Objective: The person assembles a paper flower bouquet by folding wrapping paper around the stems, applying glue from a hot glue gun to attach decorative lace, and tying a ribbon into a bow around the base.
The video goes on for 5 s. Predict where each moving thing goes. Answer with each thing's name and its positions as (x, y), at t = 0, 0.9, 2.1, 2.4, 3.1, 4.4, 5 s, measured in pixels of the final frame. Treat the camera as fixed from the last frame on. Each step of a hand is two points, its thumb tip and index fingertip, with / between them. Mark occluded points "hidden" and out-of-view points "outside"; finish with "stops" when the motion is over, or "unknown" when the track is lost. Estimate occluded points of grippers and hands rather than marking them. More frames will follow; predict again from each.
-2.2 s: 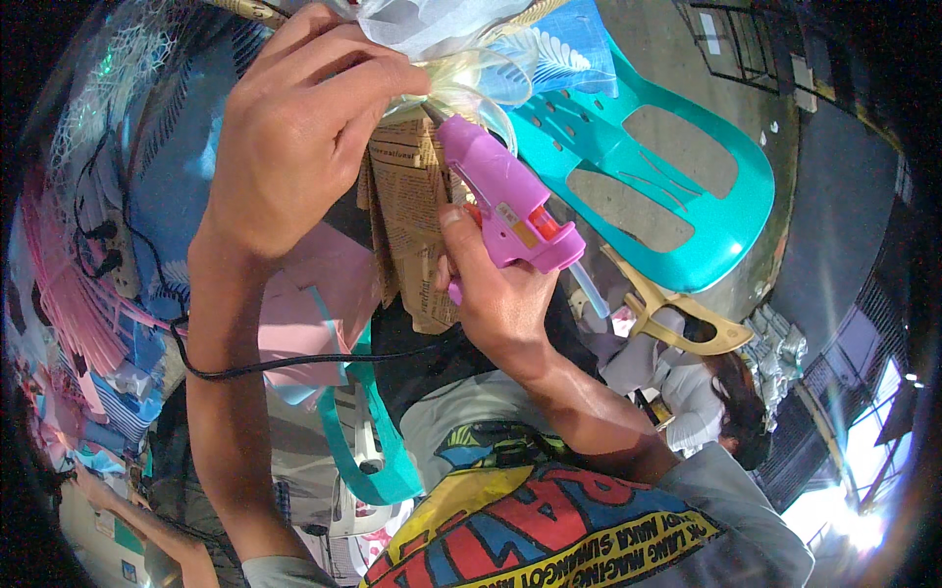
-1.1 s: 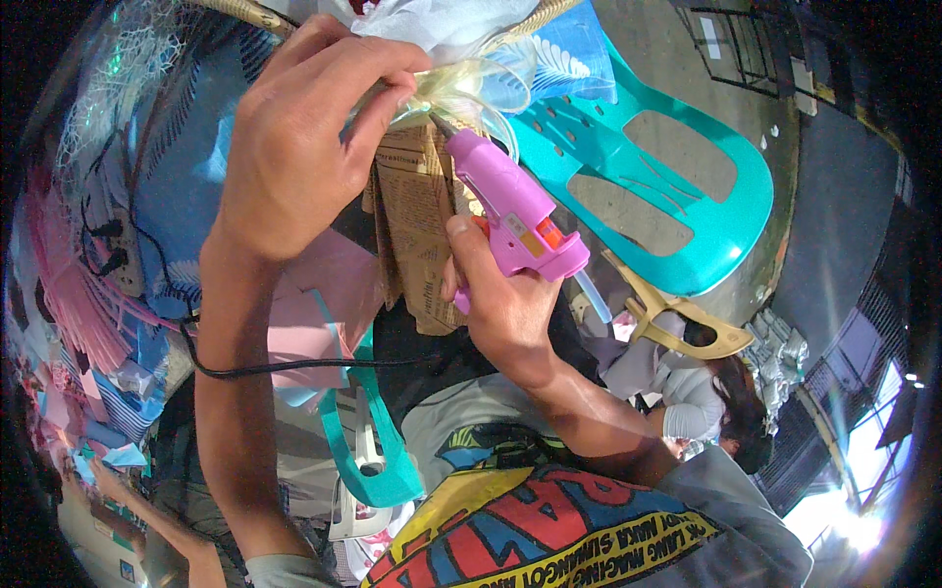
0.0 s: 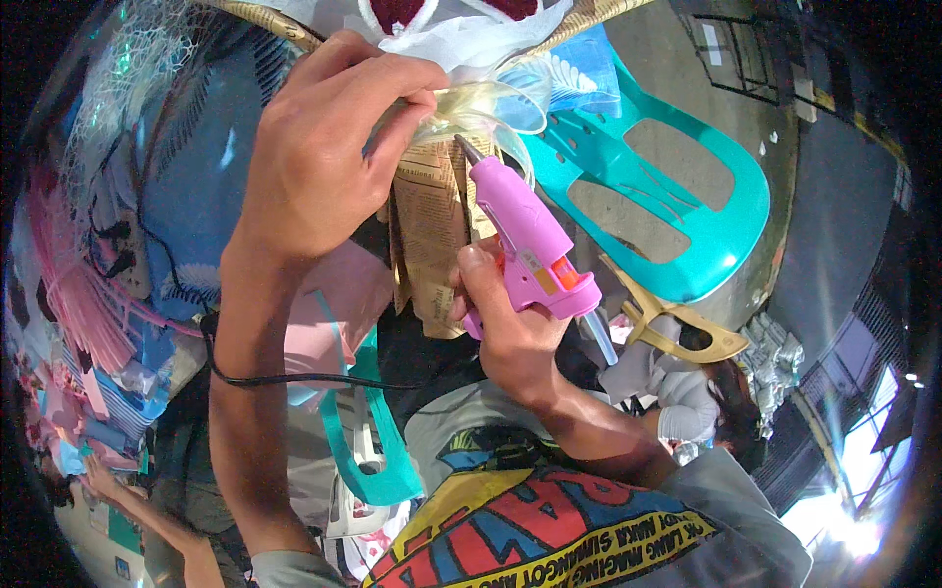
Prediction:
pink hot glue gun: (525, 243) (615, 394) (665, 387) (525, 466) (185, 264) (227, 162) (227, 162)
sheer cream ribbon bow: (462, 110) (452, 116) (446, 131) (446, 131) (446, 131) (446, 131) (429, 121)
left hand: (419, 105)/(438, 77) (418, 124)/(411, 100) (428, 402)/(425, 384) (399, 403)/(405, 403) (328, 428)/(328, 430) (373, 301)/(329, 278) (403, 146)/(408, 124)
right hand: (463, 259)/(467, 255) (504, 398)/(517, 372) (572, 390)/(579, 367) (421, 464)/(424, 435) (185, 288)/(208, 252) (471, 263)/(472, 244) (471, 131)/(451, 78)

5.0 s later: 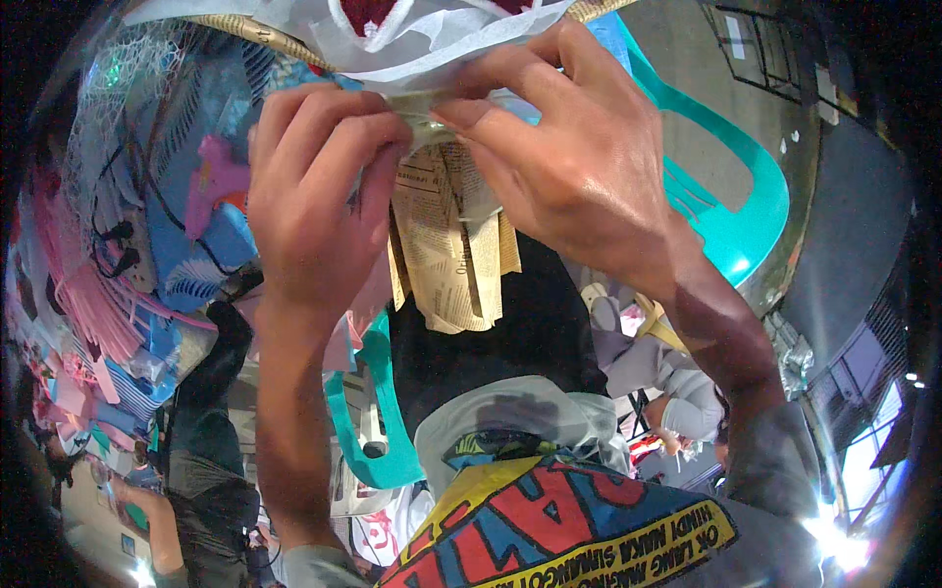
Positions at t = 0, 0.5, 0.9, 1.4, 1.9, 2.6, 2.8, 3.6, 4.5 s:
sheer cream ribbon bow: (422, 121) (434, 126) (442, 132) stops
left hand: (396, 146)/(399, 125) (392, 138)/(403, 121) (404, 154)/(412, 128) (409, 152)/(417, 132) (420, 141)/(394, 107) (426, 140)/(342, 85) (421, 140)/(342, 85) (426, 140)/(340, 88) (433, 135)/(339, 87)
right hand: (466, 131)/(442, 76) (500, 137)/(473, 123) (501, 149)/(477, 132) (484, 178)/(476, 140) (485, 180)/(471, 138) (465, 143)/(480, 131) (462, 142)/(478, 129) (462, 146)/(482, 115) (534, 140)/(554, 99)

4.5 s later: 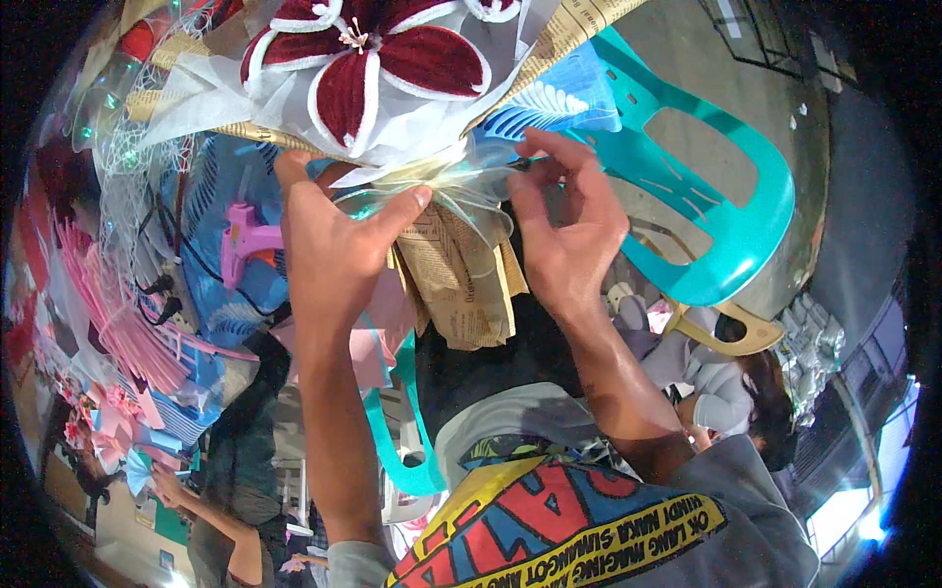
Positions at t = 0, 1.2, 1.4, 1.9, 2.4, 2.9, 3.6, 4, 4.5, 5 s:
left hand: (425, 192)/(338, 152) (426, 188)/(314, 136) (418, 191)/(314, 137) (413, 193)/(374, 199) (409, 196)/(383, 156) (414, 188)/(391, 159) (412, 196)/(390, 148) (409, 193)/(390, 144) (412, 184)/(386, 140) (411, 188)/(386, 156)
right hand: (518, 181)/(531, 141) (508, 199)/(514, 146) (524, 214)/(547, 168) (505, 222)/(512, 200) (371, 336)/(356, 270) (420, 315)/(413, 293) (404, 261)/(410, 255) (437, 254)/(424, 260) (411, 239)/(430, 211) (429, 209)/(437, 213)

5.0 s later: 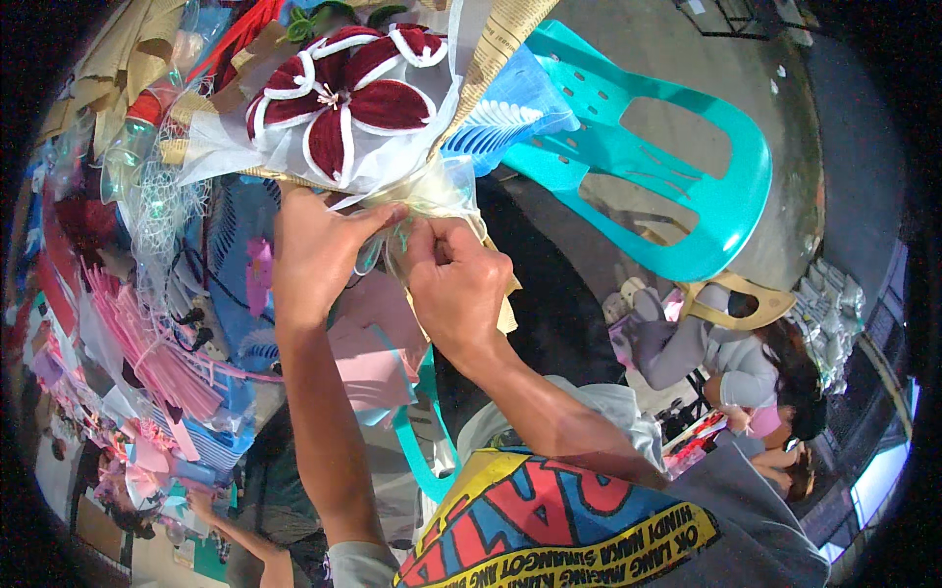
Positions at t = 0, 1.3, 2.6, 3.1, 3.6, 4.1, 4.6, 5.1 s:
sheer cream ribbon bow: (419, 206) (408, 214) (405, 213) (396, 214) (397, 214) (398, 213) (395, 217) (404, 214)
left hand: (396, 211)/(374, 188) (391, 206)/(303, 158) (388, 220)/(381, 211) (363, 215)/(353, 205) (370, 229)/(360, 225) (374, 219)/(365, 215) (369, 225)/(322, 192) (414, 215)/(337, 205)
right hand: (414, 226)/(423, 229) (429, 209)/(434, 199) (436, 221)/(428, 210) (434, 223)/(422, 208) (438, 220)/(422, 209) (438, 221)/(424, 210) (440, 235)/(426, 208) (435, 213)/(440, 205)

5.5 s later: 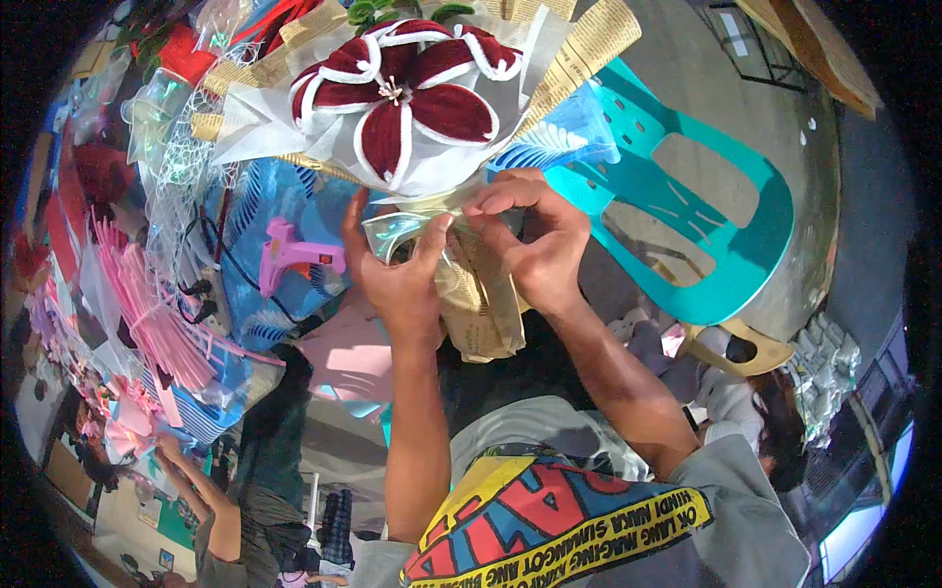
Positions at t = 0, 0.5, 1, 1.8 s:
left hand: (448, 218)/(368, 192) (446, 218)/(364, 187) (448, 219)/(366, 182) (453, 212)/(372, 171)
right hand: (479, 222)/(485, 207) (487, 216)/(495, 183) (496, 214)/(499, 172) (525, 210)/(490, 194)

